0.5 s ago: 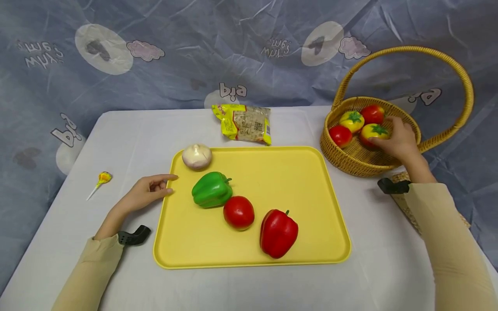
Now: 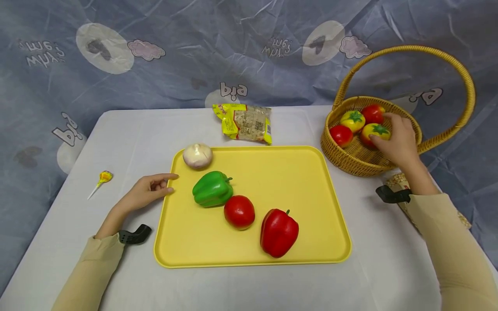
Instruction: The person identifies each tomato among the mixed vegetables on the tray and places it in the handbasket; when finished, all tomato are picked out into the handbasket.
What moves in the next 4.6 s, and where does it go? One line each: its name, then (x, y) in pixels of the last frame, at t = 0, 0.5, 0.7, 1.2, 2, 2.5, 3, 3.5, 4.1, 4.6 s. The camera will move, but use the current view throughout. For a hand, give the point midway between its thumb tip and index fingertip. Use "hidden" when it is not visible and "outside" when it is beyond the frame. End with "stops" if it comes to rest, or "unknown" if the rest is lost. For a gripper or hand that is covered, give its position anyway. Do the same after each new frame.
right hand: (384, 123) (364, 126) (353, 130) (325, 145) (284, 166) (262, 191) (248, 208) (245, 214) stops

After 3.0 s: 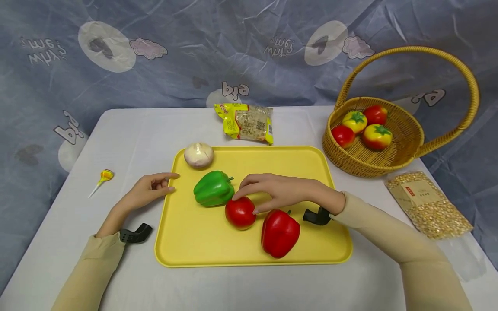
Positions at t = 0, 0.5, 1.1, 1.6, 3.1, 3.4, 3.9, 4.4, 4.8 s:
red tomato: (240, 213) (241, 213) (242, 215) (243, 213) (302, 171) (325, 161) (356, 145) (373, 141) (371, 144)
right hand: (249, 208) (247, 214) (246, 218) (247, 217) (312, 174) (336, 163) (368, 147) (383, 140) (379, 142)

